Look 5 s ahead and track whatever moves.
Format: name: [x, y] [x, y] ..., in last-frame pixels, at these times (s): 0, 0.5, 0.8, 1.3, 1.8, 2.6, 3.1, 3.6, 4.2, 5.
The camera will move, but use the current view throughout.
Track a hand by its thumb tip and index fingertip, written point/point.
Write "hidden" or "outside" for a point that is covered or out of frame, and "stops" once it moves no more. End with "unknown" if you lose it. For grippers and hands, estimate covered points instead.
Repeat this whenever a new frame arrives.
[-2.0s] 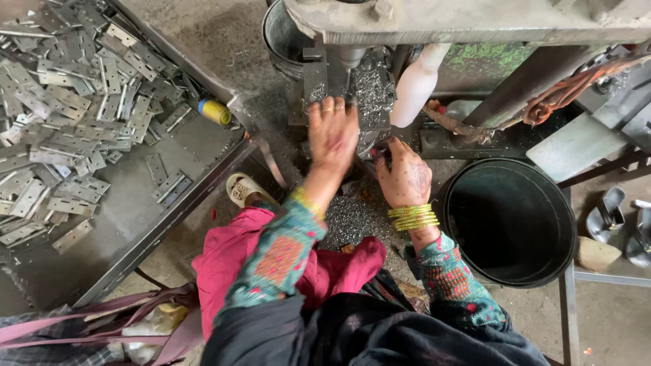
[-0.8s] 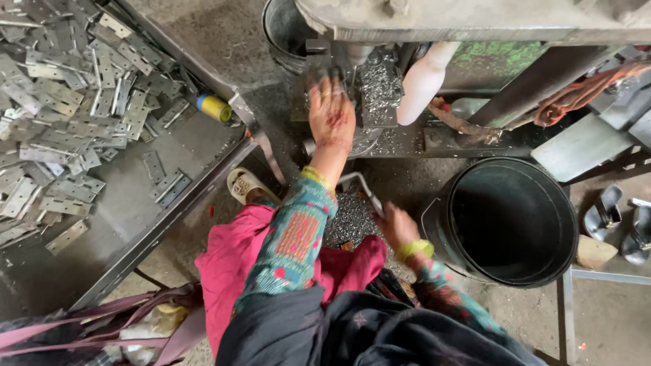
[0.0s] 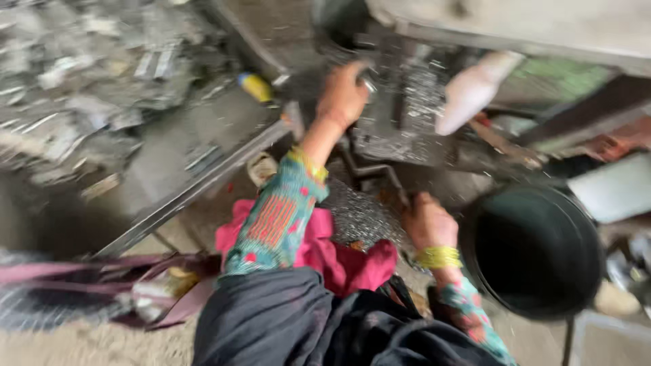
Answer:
bent metal lever handle: [398, 186] [396, 176] [396, 175] [396, 177] [397, 180] [393, 186] [394, 190] [404, 168] [407, 166] [394, 170]
steel hinge: [366, 81] [198, 163] hidden hidden hidden hidden hidden hidden hidden hidden
stacked steel hinges: [202, 159] [202, 159] [198, 144] [382, 118] [381, 114] [385, 86] [389, 76] [392, 98] [393, 115] [390, 100]
left hand: [360, 83]/[358, 66] [197, 159]/[183, 144] [195, 147]/[187, 138] [370, 124]/[375, 107] [377, 132]/[375, 122] [374, 98]/[377, 88] [381, 93]/[380, 83] [377, 121]/[379, 100] [378, 130]/[373, 121] [374, 117]/[375, 100]
right hand: [406, 212]/[419, 204] [414, 189]/[424, 185] [413, 190]/[422, 186] [411, 189]/[419, 182] [410, 190]/[419, 181] [398, 212]/[410, 210] [395, 212]/[408, 213] [412, 174]/[428, 161] [410, 172]/[422, 162] [391, 194]/[408, 183]

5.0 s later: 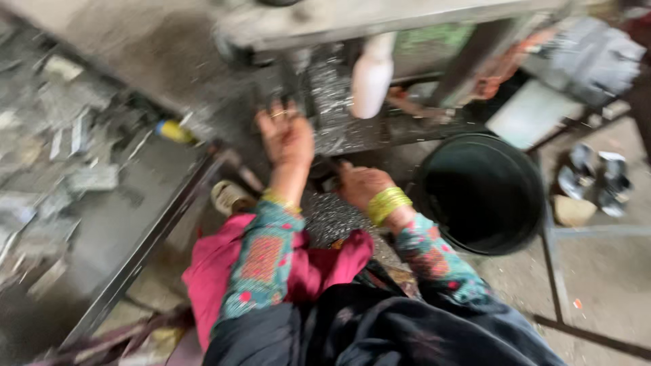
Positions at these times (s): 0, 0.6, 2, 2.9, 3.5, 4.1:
bent metal lever handle: [332, 165] [337, 183] [343, 189] [343, 189] [332, 167] [322, 152]
stacked steel hinges: [300, 105] [297, 101] [297, 86] [296, 79] [172, 158] hidden
left hand: [299, 122]/[296, 107] [298, 118]/[294, 101] [295, 101]/[287, 87] [298, 94]/[290, 81] [179, 161]/[167, 150] [167, 166]/[145, 162]
right hand: [337, 187]/[348, 172] [348, 204]/[360, 199] [348, 204]/[360, 200] [350, 210]/[361, 203] [351, 156]/[361, 150] [332, 156]/[343, 145]

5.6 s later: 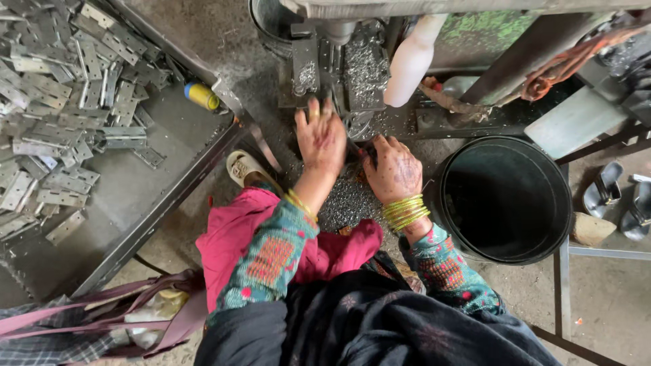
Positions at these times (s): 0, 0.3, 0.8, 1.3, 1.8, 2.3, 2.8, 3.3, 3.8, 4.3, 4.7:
bent metal lever handle: [356, 148] [355, 156] [359, 171] [363, 177] [362, 176] [359, 175] [362, 171] [357, 148] [354, 147] [358, 163] [362, 167]
steel hinge: [336, 105] [330, 81] [332, 78] [333, 63] [332, 69] [330, 69] [330, 59] [343, 97] [332, 95] [334, 78] [333, 76]
left hand: [332, 121]/[329, 111] [329, 102]/[325, 86] [332, 100]/[325, 82] [333, 84]/[325, 67] [329, 90]/[324, 76] [326, 87]/[323, 72] [326, 78]/[324, 64] [337, 113]/[338, 92] [321, 113]/[321, 99] [334, 93]/[325, 78] [332, 97]/[321, 83]
right hand: [366, 157]/[374, 145] [366, 181]/[379, 166] [370, 193]/[381, 190] [366, 195]/[380, 195] [364, 194]/[378, 193] [364, 194]/[378, 194] [366, 189]/[379, 182] [366, 145]/[378, 135] [366, 149]/[377, 140] [365, 184]/[378, 170] [367, 188]/[380, 178]

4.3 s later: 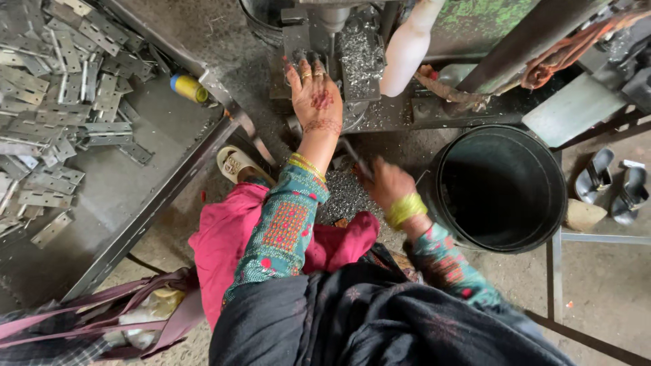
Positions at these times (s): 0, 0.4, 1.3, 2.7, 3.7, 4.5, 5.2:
bent metal lever handle: [354, 156] [357, 159] [357, 162] [354, 143] [354, 145] [359, 170] [360, 173]
steel hinge: [328, 67] [326, 65] [325, 52] [145, 131] hidden hidden hidden
steel hinge: hidden hidden hidden hidden [332, 94] [325, 65] [327, 55]
left hand: [327, 84]/[318, 68] [326, 88]/[314, 73] [320, 72]/[316, 57] [146, 126]/[99, 123] [333, 109]/[335, 86] [323, 88]/[323, 75] [322, 76]/[318, 56]
right hand: [362, 177]/[374, 162] [363, 181]/[376, 170] [365, 186]/[376, 180] [374, 141]/[390, 140] [365, 149]/[377, 140] [362, 186]/[376, 185] [364, 190]/[375, 188]

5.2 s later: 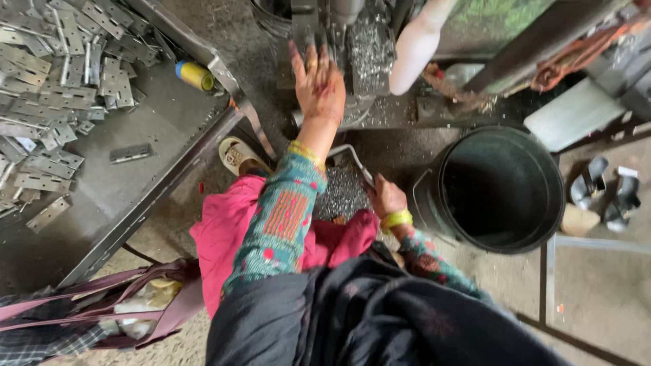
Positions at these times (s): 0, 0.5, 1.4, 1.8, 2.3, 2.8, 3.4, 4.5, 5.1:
bent metal lever handle: [362, 169] [360, 167] [360, 137] [357, 136] [359, 145] [362, 157] [361, 165] [362, 157] [366, 145]
steel hinge: [336, 49] [331, 39] [343, 88] [336, 76] [336, 55] [338, 57] [335, 54] [335, 38] [239, 117]
left hand: [329, 69]/[326, 49] [323, 54]/[320, 41] [335, 88]/[331, 87] [335, 90]/[331, 74] [332, 76]/[326, 57] [331, 78]/[325, 58] [333, 72]/[327, 51] [334, 55]/[331, 31] [235, 128]/[232, 120]
right hand: [366, 186]/[376, 185] [360, 184]/[374, 183] [374, 131]/[388, 118] [369, 142]/[376, 129] [369, 166]/[382, 154] [368, 182]/[376, 176] [364, 182]/[377, 179] [369, 180]/[381, 179] [394, 146]/[398, 137]

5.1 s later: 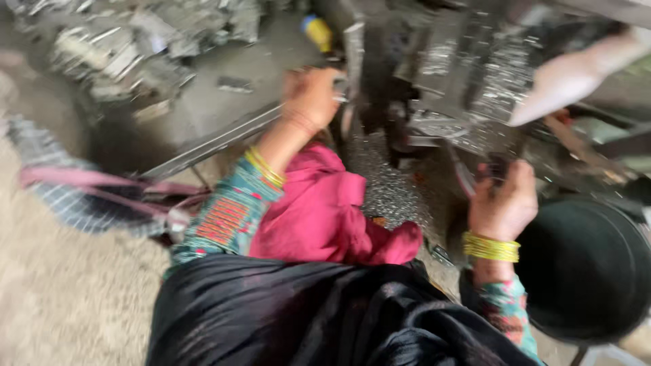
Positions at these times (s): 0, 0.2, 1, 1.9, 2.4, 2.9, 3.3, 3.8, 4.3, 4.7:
bent metal lever handle: [457, 165] [460, 163] [465, 136] [451, 159] [432, 182] [432, 182] [430, 181] [459, 149] [460, 150] [450, 151]
steel hinge: [235, 84] [235, 84] [379, 134] [454, 81] [461, 66] [466, 57] [467, 44] [441, 109] [451, 94] [458, 74]
steel hinge: [339, 87] [231, 72] hidden hidden hidden hidden hidden hidden hidden hidden
left hand: [331, 96]/[331, 88] [233, 73]/[236, 65] [374, 141]/[381, 123] [439, 104]/[441, 90] [450, 82]/[452, 69] [439, 72]/[429, 67] [443, 55]/[438, 39] [429, 125]/[443, 108] [427, 115]/[439, 94] [440, 92]/[441, 84]
right hand: [487, 179]/[497, 171] [496, 160]/[511, 162] [381, 160]/[394, 127] [465, 177]/[466, 178] [423, 201]/[437, 200] [427, 203]/[443, 204] [422, 198]/[436, 199] [478, 147]/[499, 142] [475, 154]/[491, 149] [456, 170]/[472, 158]

